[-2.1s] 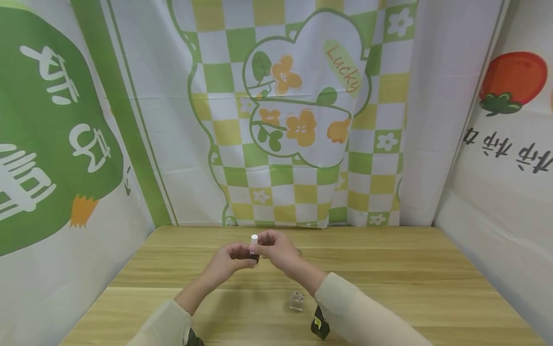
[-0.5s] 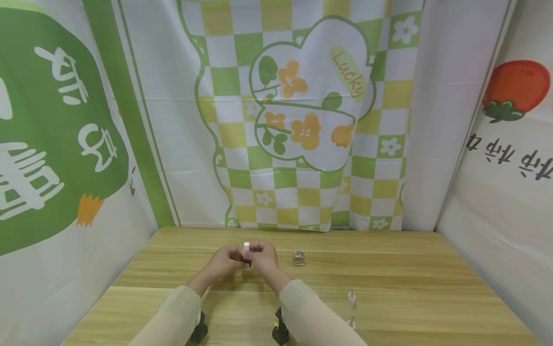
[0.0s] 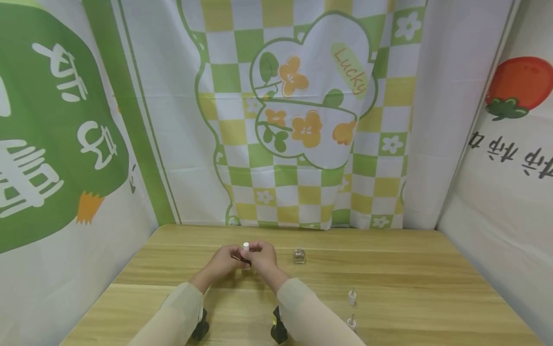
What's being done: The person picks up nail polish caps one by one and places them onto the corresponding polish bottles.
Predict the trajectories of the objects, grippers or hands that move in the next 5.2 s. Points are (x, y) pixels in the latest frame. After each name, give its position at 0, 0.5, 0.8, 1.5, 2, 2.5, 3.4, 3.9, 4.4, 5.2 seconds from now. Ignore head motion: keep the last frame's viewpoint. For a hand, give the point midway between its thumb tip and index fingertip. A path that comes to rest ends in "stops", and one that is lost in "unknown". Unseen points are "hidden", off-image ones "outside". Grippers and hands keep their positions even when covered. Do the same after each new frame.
left hand: (242, 259) (242, 261) (242, 261) (241, 261) (241, 260) (238, 256) (233, 243) (232, 241) (236, 247) (258, 266)
right hand: (237, 249) (237, 250) (237, 250) (236, 251) (236, 251) (239, 246) (251, 233) (268, 230) (294, 231) (332, 245)

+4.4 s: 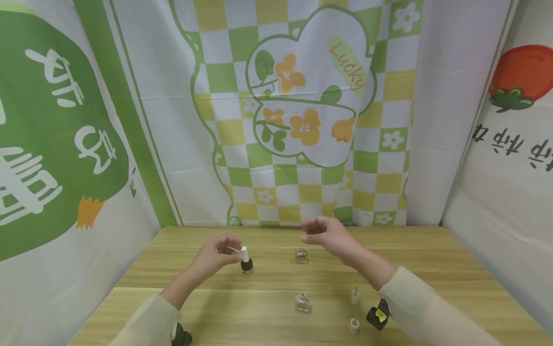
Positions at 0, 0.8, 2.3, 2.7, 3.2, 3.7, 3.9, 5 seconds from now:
white nail polish brush cap: (355, 297) (355, 297) (355, 297) (355, 297) (355, 298) (355, 298) (356, 298) (360, 280)
left hand: (236, 248) (258, 267) (290, 292) (293, 297) (293, 299) (292, 299) (292, 299) (294, 290)
right hand: (293, 231) (332, 244) (353, 288) (348, 293) (345, 295) (345, 295) (345, 296) (349, 278)

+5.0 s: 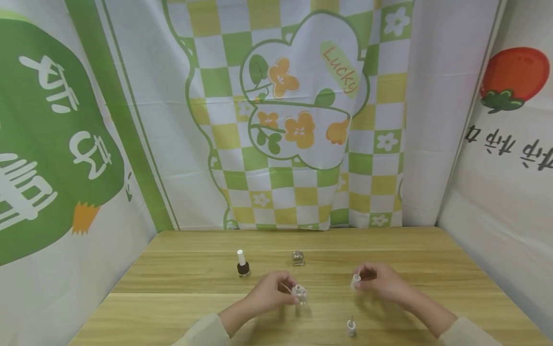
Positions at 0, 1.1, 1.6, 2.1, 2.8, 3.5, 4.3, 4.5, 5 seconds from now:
clear glass nail polish bottle: (300, 295) (308, 290) (313, 290) (317, 292) (317, 294) (316, 295) stops
white nail polish brush cap: (356, 282) (349, 277) (345, 279) (343, 280) (344, 286) (342, 287) (342, 287) (340, 288) (337, 286)
left hand: (290, 292) (298, 287) (303, 286) (307, 288) (307, 290) (308, 291) stops
right hand: (345, 279) (337, 273) (333, 276) (330, 278) (327, 286) stops

